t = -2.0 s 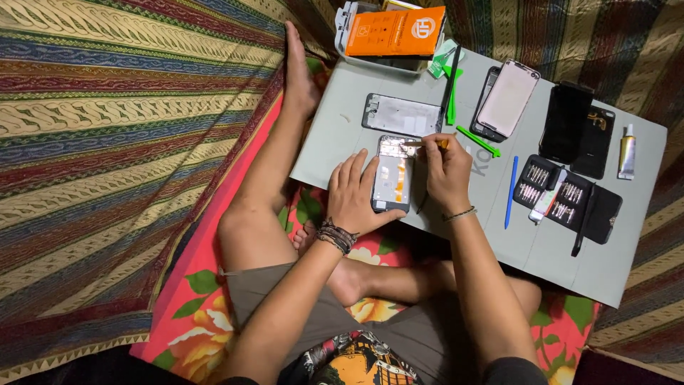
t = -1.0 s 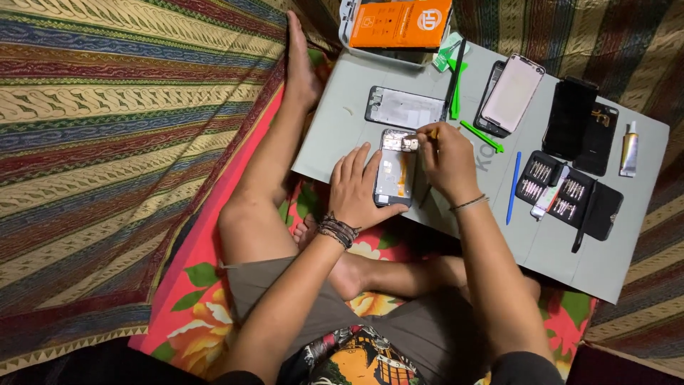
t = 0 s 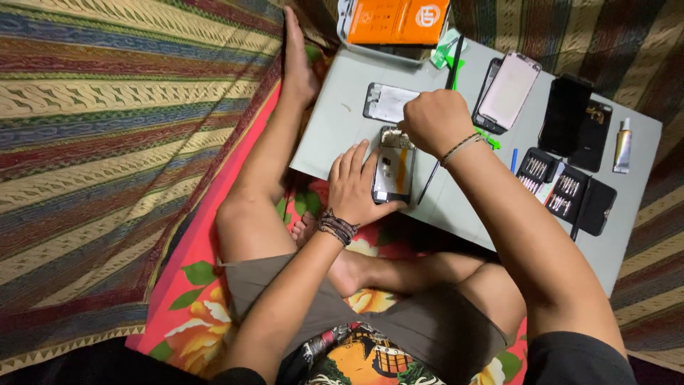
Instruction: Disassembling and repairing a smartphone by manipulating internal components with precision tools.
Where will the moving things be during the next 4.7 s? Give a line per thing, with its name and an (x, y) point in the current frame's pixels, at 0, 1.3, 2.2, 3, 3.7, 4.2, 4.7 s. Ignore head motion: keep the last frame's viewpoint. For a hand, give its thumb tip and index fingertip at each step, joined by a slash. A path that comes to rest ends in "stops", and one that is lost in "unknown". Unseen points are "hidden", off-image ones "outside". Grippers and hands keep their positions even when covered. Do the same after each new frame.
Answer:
gold precision screwdriver: (402, 128) hidden (429, 128) (430, 157) (426, 155) (419, 157) (415, 160)
left hand: (403, 205)/(377, 150) (405, 210)/(374, 158) (402, 210)/(372, 153) (406, 213)/(376, 154) (407, 209)/(378, 152) (410, 205)/(378, 150) (411, 189)/(380, 151)
right hand: (420, 124)/(425, 120) (412, 121)/(409, 122) (434, 136)/(439, 138) (436, 163)/(433, 154) (431, 159)/(425, 152) (425, 153)/(416, 147) (417, 150)/(410, 146)

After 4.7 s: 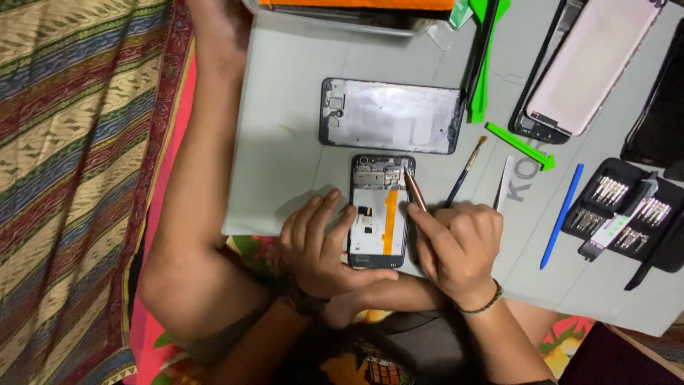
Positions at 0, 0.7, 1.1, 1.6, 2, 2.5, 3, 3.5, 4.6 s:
gold precision screwdriver: (416, 195) (419, 196) (430, 189) (438, 192) (425, 216) stops
curved metal tweezers: (503, 185) (503, 185) (503, 185) (503, 185) (503, 185) (505, 204) (490, 200) (485, 190) (482, 201)
left hand: (407, 274)/(358, 203) (401, 270)/(356, 207) (403, 278)/(355, 214) (406, 291)/(360, 231) (404, 302)/(366, 247) (368, 228)/(357, 196) (360, 219)/(357, 196) (363, 223)/(354, 199) (346, 225)/(342, 219)
right hand: (420, 222)/(408, 203) (418, 220)/(415, 202) (424, 227)/(421, 209) (411, 253)/(425, 218) (457, 277)/(464, 259) (486, 252)/(497, 248) (500, 257)/(506, 249) (484, 239)/(504, 226) (465, 228)/(484, 225)

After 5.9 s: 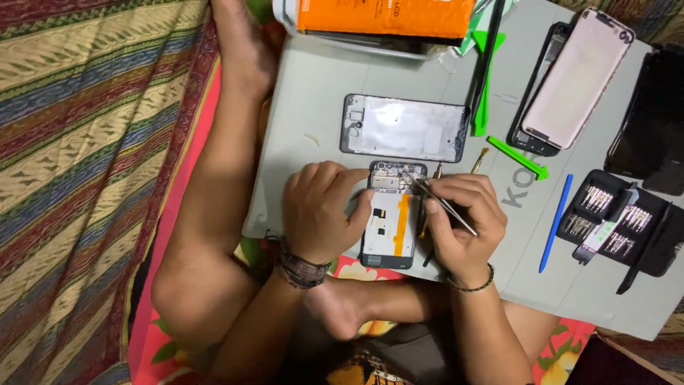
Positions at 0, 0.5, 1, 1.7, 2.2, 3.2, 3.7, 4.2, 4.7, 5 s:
curved metal tweezers: (446, 206) (452, 203) (440, 209) (424, 208) (476, 195) (438, 155) (428, 127) (423, 122) (424, 119) (425, 114)
left hand: (369, 188)/(369, 170) (370, 187)/(367, 166) (370, 186)/(367, 166) (371, 190)/(367, 168) (369, 188)/(365, 169) (371, 185)/(367, 174) (372, 183)/(365, 173) (370, 181)/(363, 175) (372, 176)/(363, 170) (373, 175)/(365, 165)
right hand: (426, 196)/(432, 189) (434, 196)/(438, 188) (425, 205)/(423, 198) (415, 205)/(411, 200) (469, 192)/(475, 184) (449, 158)/(444, 145) (455, 120)/(438, 116) (459, 120)/(442, 109) (457, 116)/(441, 107) (455, 106)/(445, 106)

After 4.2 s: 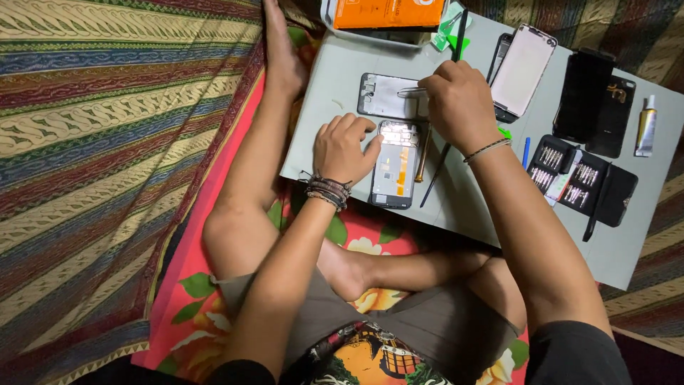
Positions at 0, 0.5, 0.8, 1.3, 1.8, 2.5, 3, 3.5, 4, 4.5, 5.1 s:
curved metal tweezers: (411, 92) (412, 89) (412, 88) (414, 85) (414, 85) (411, 85) (411, 84) (413, 84) (426, 90) (413, 123) (410, 123)
right hand: (436, 90)/(424, 84) (434, 87)/(422, 82) (432, 81)/(425, 84) (435, 79)/(423, 78) (435, 78)/(425, 75) (429, 74)/(422, 74) (434, 75)/(423, 75) (432, 78)/(427, 78) (440, 91)/(430, 86) (423, 128)/(414, 122) (423, 127)/(412, 123)

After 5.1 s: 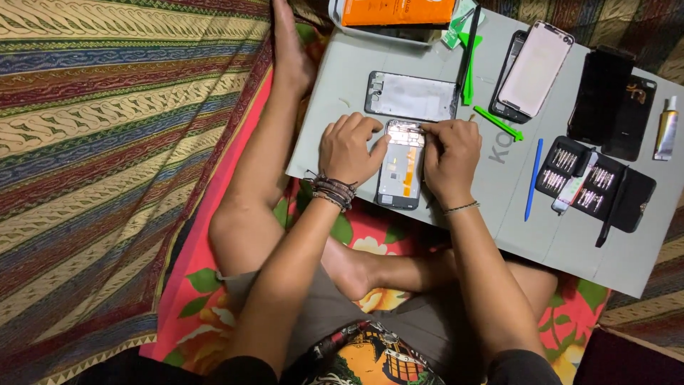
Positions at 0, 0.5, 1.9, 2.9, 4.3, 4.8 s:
curved metal tweezers: (419, 127) (420, 128) (419, 129) (419, 129) (494, 180) (534, 200)
left hand: (384, 137)/(379, 131) (384, 137)/(379, 131) (385, 137)/(378, 131) (383, 137)/(377, 131) (399, 196)/(377, 141) (394, 204)/(373, 140)
right hand: (432, 132)/(421, 127) (431, 132)/(421, 128) (432, 133)/(422, 127) (431, 134)/(421, 128) (447, 150)/(455, 135) (429, 159)/(427, 154)

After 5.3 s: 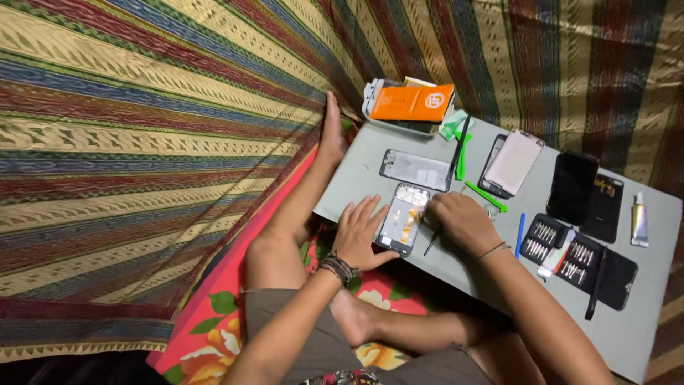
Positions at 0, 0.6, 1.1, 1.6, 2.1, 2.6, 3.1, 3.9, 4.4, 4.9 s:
gold precision screwdriver: (425, 211) (432, 180) (429, 178) (429, 178) (424, 179) (414, 175) hidden hidden hidden (415, 185)
right hand: (433, 211)/(430, 203) (423, 182)/(427, 174) (421, 180)/(424, 173) (422, 182)/(424, 174) (410, 183)/(417, 181) (415, 175)/(416, 169) (411, 179)/(414, 173) (416, 174)/(418, 173) (419, 176)/(421, 177) (428, 183)/(433, 183)

